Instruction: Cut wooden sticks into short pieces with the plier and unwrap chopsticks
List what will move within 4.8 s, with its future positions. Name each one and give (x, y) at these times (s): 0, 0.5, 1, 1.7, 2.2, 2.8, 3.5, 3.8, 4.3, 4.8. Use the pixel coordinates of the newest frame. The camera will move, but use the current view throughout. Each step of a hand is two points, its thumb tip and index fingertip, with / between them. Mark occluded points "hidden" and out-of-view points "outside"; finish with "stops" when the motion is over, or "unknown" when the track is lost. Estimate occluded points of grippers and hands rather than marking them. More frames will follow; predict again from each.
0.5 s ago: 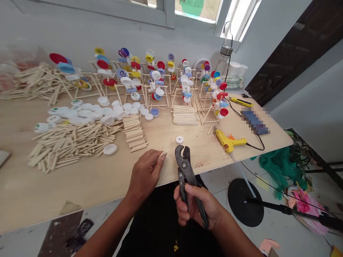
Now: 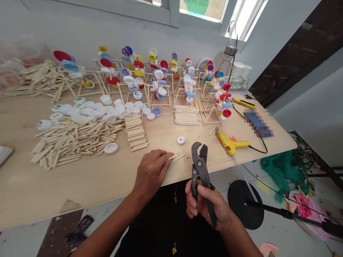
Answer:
black cutting plier: (202, 170) (210, 172) (203, 172) (202, 173) (202, 173) (201, 173) (202, 173) (206, 174) (223, 172) (228, 169)
short cut wooden stick: (179, 157) (178, 157) (173, 161) (148, 155) (142, 153) (142, 151) (142, 157) (145, 155) (139, 148) (139, 148)
short cut wooden stick: (171, 158) hidden hidden (143, 146) hidden hidden hidden hidden hidden hidden
left hand: (169, 159)/(173, 157) (174, 157)/(176, 159) (168, 161)/(172, 160) (139, 148)/(142, 149) (140, 154)/(144, 153) (142, 153)/(143, 149) (143, 157)/(144, 155) (146, 157)/(146, 156) (204, 139)/(201, 139) (214, 136)/(211, 133)
right hand: (198, 187)/(188, 191) (204, 191)/(196, 194) (197, 192)/(191, 194) (194, 193)/(187, 194) (194, 192)/(188, 195) (195, 193)/(188, 195) (195, 193)/(188, 194) (200, 193)/(193, 194) (216, 190)/(207, 189) (222, 188)/(211, 188)

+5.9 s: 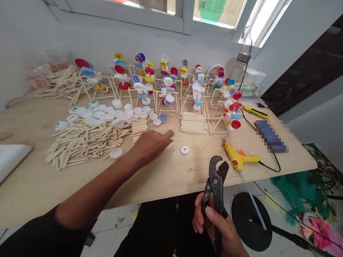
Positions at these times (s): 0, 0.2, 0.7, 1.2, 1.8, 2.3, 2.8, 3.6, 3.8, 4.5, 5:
black cutting plier: (217, 186) (220, 186) (221, 186) (220, 165) (213, 167) (217, 169) (215, 172) (213, 172) (213, 173) (214, 171) (211, 185)
short wooden measuring stick: hidden hidden hidden (181, 188) (173, 203) (174, 201) (170, 209) (163, 225) (163, 226) (166, 229) (166, 228)
long wooden stick: hidden hidden hidden (191, 185) (187, 187) (188, 186) (190, 184) (187, 184) (185, 186) (184, 186) (177, 175)
left hand: (170, 142)/(167, 141) (185, 134)/(185, 132) (185, 135)/(184, 134) (191, 195)/(185, 202) (187, 190)/(184, 209) (188, 187)/(188, 208) (188, 189)/(183, 208) (183, 188)/(183, 207) (180, 191)/(181, 207) (182, 197)/(180, 205) (174, 190)/(175, 193)
right hand: (207, 207)/(197, 205) (212, 209)/(201, 207) (212, 208)/(201, 205) (200, 180)/(200, 175) (189, 180)/(192, 179) (192, 179)/(195, 178) (189, 186)/(193, 179) (185, 184)/(191, 179) (185, 184)/(191, 179) (187, 184)/(192, 177) (190, 206)/(192, 195)

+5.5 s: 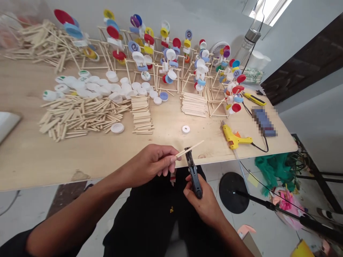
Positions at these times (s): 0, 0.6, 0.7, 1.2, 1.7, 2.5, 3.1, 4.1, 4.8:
left hand: (178, 158)/(179, 166) (181, 162)/(180, 171) (180, 162)/(180, 171) (179, 161)/(178, 171) (178, 161)/(177, 171) (178, 158)/(175, 169) (177, 158)/(183, 155) stops
right hand: (186, 192)/(186, 183) (183, 190)/(185, 185) (183, 190)/(185, 185) (183, 190)/(184, 186) (183, 190)/(184, 186) (180, 183)/(182, 189) (180, 178)/(183, 186) (182, 181)/(182, 189) (182, 183)/(183, 191)

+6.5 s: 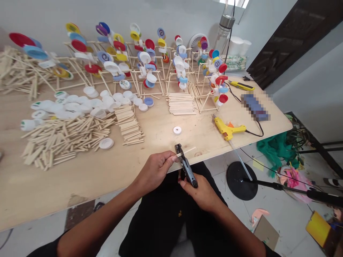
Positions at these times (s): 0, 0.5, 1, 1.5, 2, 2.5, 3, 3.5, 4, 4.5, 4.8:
left hand: (177, 157)/(178, 165) (176, 156)/(176, 166) (172, 158)/(174, 161) (174, 155)/(178, 163) (173, 157)/(176, 165) (171, 158)/(174, 162) (172, 155)/(177, 163) (173, 155)/(175, 163) (173, 156)/(176, 163) (172, 155)/(175, 163) (170, 157)/(174, 162)
right hand: (181, 183)/(184, 189) (179, 180)/(178, 182) (177, 181)/(178, 186) (178, 183)/(181, 188) (177, 181)/(179, 187) (176, 181)/(179, 186) (176, 181)/(181, 186) (176, 181)/(180, 186) (174, 181)/(179, 186) (174, 181)/(179, 187) (174, 179)/(183, 189)

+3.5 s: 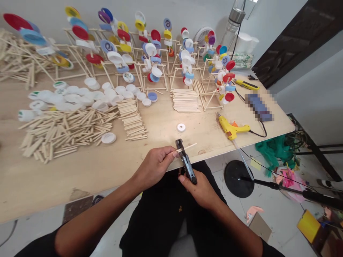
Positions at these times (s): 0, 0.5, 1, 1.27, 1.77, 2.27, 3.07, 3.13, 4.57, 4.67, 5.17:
black cutting plier: (185, 159) (185, 159) (184, 159) (184, 160) (184, 158) (183, 159) (182, 159) (182, 159) (189, 157) (189, 156) (179, 169)
long wooden stick: (184, 148) (184, 148) (183, 149) (182, 149) (182, 147) (181, 148) (180, 149) (180, 149) (173, 152) (166, 148) (165, 141)
short cut wooden stick: hidden hidden hidden hidden hidden hidden hidden hidden (196, 144) (195, 143) (182, 153)
left hand: (179, 153)/(180, 160) (179, 153)/(181, 161) (178, 153)/(180, 161) (175, 154)/(178, 159) (171, 154)/(173, 156) unknown
right hand: (179, 178)/(183, 183) (178, 178)/(182, 183) (178, 178)/(182, 184) (178, 177)/(186, 187) (177, 176)/(185, 186) (178, 177)/(184, 183) (177, 177)/(184, 183) (177, 177)/(184, 183) (183, 172)/(187, 179) (183, 173)/(187, 181) (180, 188)/(180, 186)

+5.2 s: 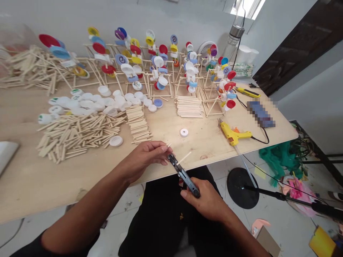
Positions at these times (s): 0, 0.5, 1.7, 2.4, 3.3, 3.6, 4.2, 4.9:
black cutting plier: (182, 173) (176, 179) (179, 177) (171, 179) (204, 148) (206, 146) (206, 145) (204, 142)
long wooden stick: (169, 145) (180, 154) (182, 161) (175, 164) (183, 155) (185, 159) stops
short cut wooden stick: (184, 157) (176, 164) (181, 163) (176, 166) (184, 158) (187, 160) (187, 160) (182, 168)
left hand: (171, 148)/(171, 153) (182, 157)/(181, 166) (184, 167)/(182, 170) (176, 168)/(174, 170) (190, 159)/(189, 162) (190, 163)/(188, 168) (191, 163)/(187, 173) (193, 162)/(188, 173)
right hand: (182, 193)/(182, 190) (181, 196)/(191, 196) (180, 189)/(189, 190) (180, 195)/(188, 192) (186, 162)/(188, 162) (188, 162)/(190, 162) (189, 161)/(191, 163) (188, 158)/(190, 162)

